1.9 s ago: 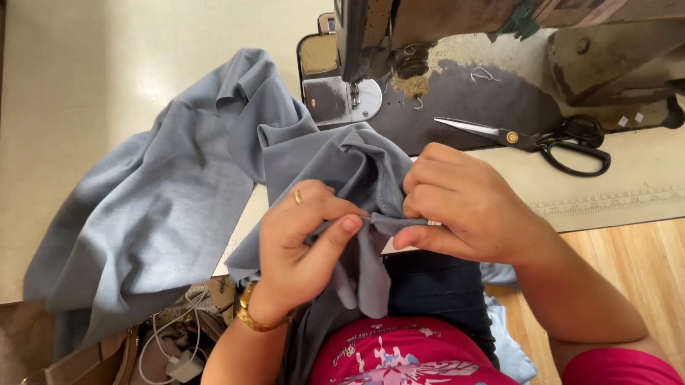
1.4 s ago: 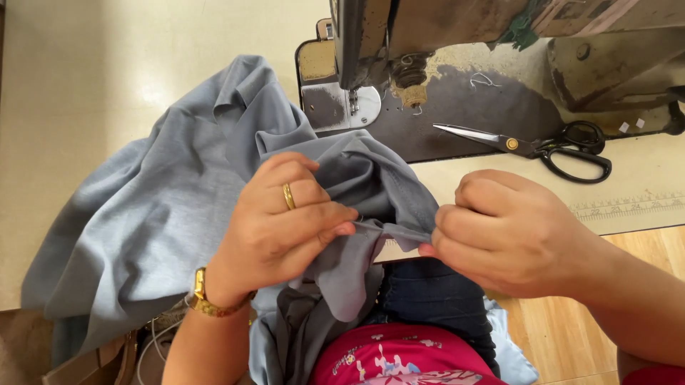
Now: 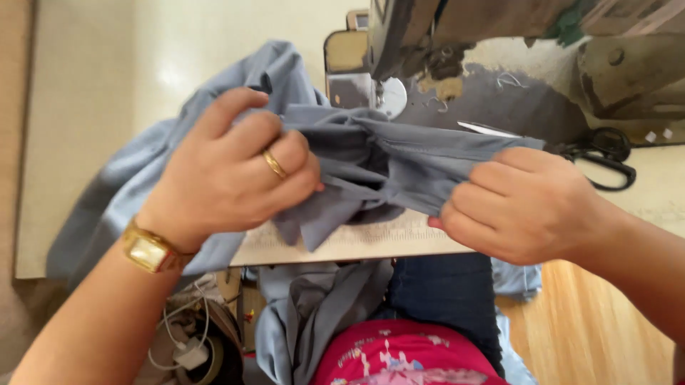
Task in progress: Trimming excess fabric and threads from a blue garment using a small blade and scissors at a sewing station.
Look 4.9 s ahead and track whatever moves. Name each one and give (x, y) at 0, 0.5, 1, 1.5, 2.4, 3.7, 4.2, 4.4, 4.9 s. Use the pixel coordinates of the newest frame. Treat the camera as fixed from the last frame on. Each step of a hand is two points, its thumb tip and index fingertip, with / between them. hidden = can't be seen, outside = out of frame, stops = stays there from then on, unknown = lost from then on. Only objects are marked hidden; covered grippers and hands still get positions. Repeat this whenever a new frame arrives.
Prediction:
blue-grey garment: (257, 166) (231, 164) (282, 154) (96, 144) (213, 139) (254, 172) (264, 164) (267, 162) (268, 154)
left hand: (314, 150)/(300, 161) (387, 188)/(375, 168) (253, 157)/(270, 129) (84, 28)/(65, 22) (355, 257)/(321, 228) (355, 226)/(350, 231) (367, 239)/(367, 245) (387, 235)/(364, 230) (371, 209)/(360, 206)
right hand: (434, 213)/(485, 222) (418, 170)/(448, 156) (392, 184)/(394, 178) (349, 187)/(353, 159) (311, 231)/(318, 173) (382, 200)/(377, 202) (390, 198)/(387, 203) (389, 190)/(384, 203) (391, 170)/(388, 187)

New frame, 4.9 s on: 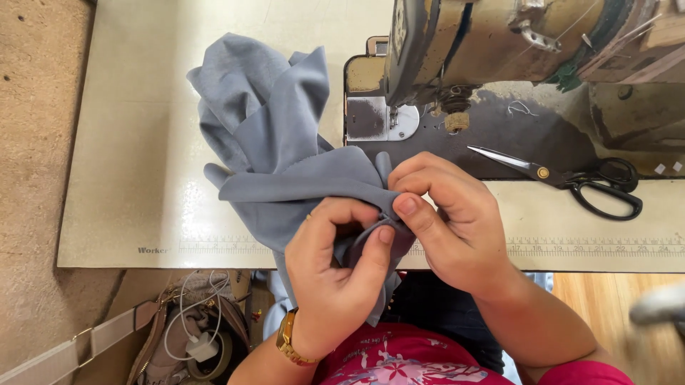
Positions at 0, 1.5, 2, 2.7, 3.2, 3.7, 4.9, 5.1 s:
blue-grey garment: (294, 173) (301, 165) (309, 158) (315, 169) (316, 172) (317, 171) (333, 173) (334, 174)
black-handled tailor's scissors: (559, 178) (559, 178) (559, 178) (559, 178) (559, 178) (559, 178) (590, 213) (583, 222)
left hand: (382, 227)/(373, 223) (379, 235)/(379, 226) (389, 221)/(379, 181) (401, 225)/(397, 229) (417, 230)/(411, 234) (415, 235)/(406, 240) (412, 227)/(413, 227) (415, 234)/(416, 231)
right hand: (402, 195)/(399, 208) (396, 240)/(404, 208) (431, 207)/(419, 202) (438, 206)/(423, 204) (444, 207)/(434, 219) (441, 204)/(437, 216) (515, 220)/(492, 218) (504, 238)/(478, 223)

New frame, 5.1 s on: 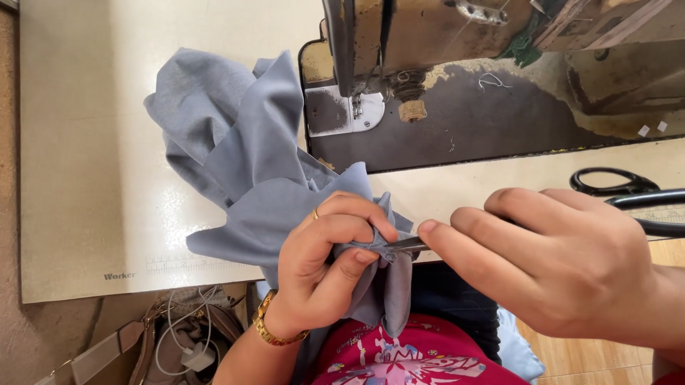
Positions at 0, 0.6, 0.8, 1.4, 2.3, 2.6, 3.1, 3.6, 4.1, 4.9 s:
black-handled tailor's scissors: (546, 222) (555, 229) (562, 231) (562, 262) (465, 223) (462, 217) (457, 216) (535, 236) (559, 259) (460, 231)
left hand: (366, 250)/(370, 244) (368, 253)/(376, 247) (368, 253)/(373, 249) (371, 249)/(377, 249) (396, 240)/(373, 232) (385, 240)/(381, 246) (345, 257)/(346, 243) (368, 245)/(370, 242) (364, 238)/(373, 237) (381, 257)/(378, 249)
right hand: (463, 245)/(437, 227) (450, 245)/(438, 227) (459, 250)/(431, 223) (445, 274)/(427, 216) (399, 223)/(398, 223) (407, 214)/(409, 225) (418, 233)/(397, 212) (461, 225)/(388, 226) (440, 248)/(389, 211) (395, 245)/(404, 245)

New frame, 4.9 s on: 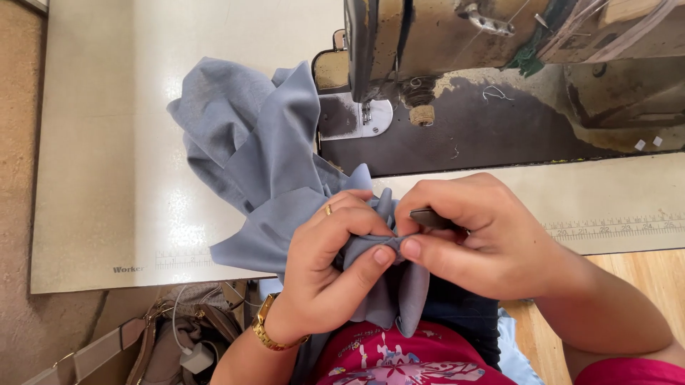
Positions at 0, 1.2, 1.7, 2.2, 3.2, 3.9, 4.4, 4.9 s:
blue-grey garment: (287, 195) (266, 211) (281, 199) (285, 194) stops
black-handled tailor's scissors: (466, 225) (450, 232) (455, 234) (461, 225) (464, 216) (491, 244) (517, 244) (537, 236)
left hand: (389, 250)/(386, 244) (368, 236)/(368, 236) (381, 239)/(369, 233) (372, 232)/(378, 230) (390, 232)/(389, 238) (374, 223)/(375, 220) (380, 231)/(377, 232) (379, 235)/(374, 244)
right hand: (403, 240)/(411, 241) (400, 227)/(402, 221) (395, 230)/(400, 228) (394, 250)/(404, 208) (405, 217)/(398, 221) (437, 224)/(396, 207) (443, 229)/(399, 209) (427, 238)/(397, 209)

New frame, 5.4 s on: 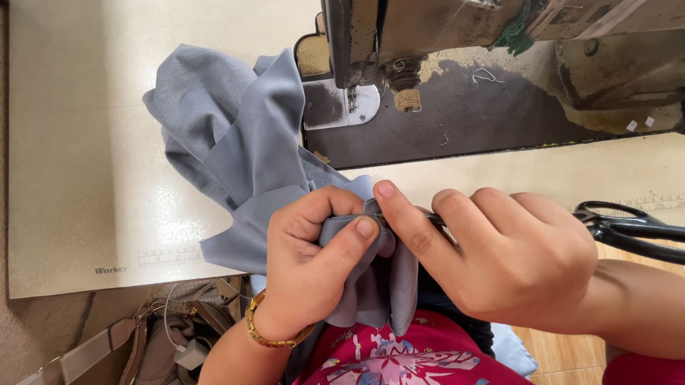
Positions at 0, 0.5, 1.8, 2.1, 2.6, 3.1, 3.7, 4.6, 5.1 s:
blue-grey garment: (270, 188) (268, 189) (270, 192) (268, 193) (269, 193) (269, 192) (233, 160) (252, 171) (249, 166)
black-handled tailor's scissors: (541, 225) (534, 238) (550, 222) (549, 218) (524, 224) (537, 224) (529, 203) (516, 235) (506, 232)
left hand: (370, 220)/(362, 234) (371, 220)/(365, 230) (385, 234)/(369, 247) (384, 229)/(374, 241) (384, 231)/(373, 243) (378, 220)/(371, 227) (305, 137)/(300, 137) (369, 179)/(368, 185) (368, 188)/(371, 190)
right hand: (416, 215)/(382, 184) (425, 214)/(385, 180) (436, 221)/(394, 204) (430, 217)/(397, 201) (445, 221)/(391, 200) (440, 209)/(390, 182) (456, 178)/(430, 146) (425, 222)/(395, 193) (428, 197)/(395, 172)

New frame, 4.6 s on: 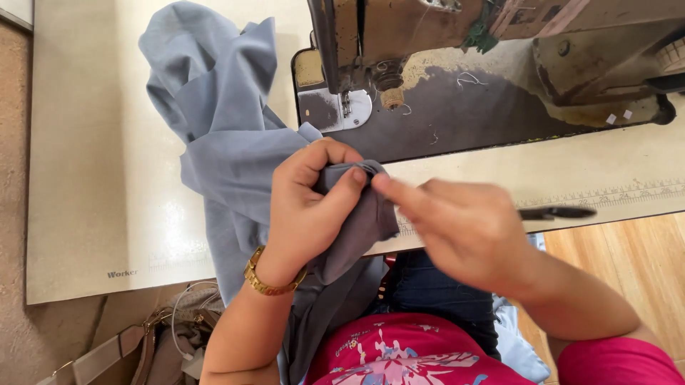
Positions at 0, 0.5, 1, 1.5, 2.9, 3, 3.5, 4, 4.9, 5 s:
blue-grey garment: (252, 166) (249, 161) (252, 159) (258, 161) (246, 161) (246, 160) (243, 155) (254, 152) stops
black-handled tailor's scissors: (492, 212) (484, 210) (494, 210) (504, 197) (459, 166) (459, 165) (468, 161) (479, 172) (432, 179) (431, 176)
left hand: (359, 170)/(358, 175) (358, 178)/(361, 180) (366, 184)/(365, 189) (369, 186)/(367, 189) (367, 182)/(370, 185) (360, 180)/(366, 181) (356, 159)/(347, 159) (387, 195)/(376, 167) (352, 194)/(342, 202) (345, 196)/(344, 204)
right hand: (411, 207)/(382, 179) (413, 183)/(381, 161) (418, 185)/(381, 162) (412, 176)/(382, 147) (396, 176)/(393, 172) (392, 179)/(388, 172) (393, 176)/(399, 176) (396, 181)/(398, 178) (369, 184)/(368, 178) (372, 183)/(371, 180)

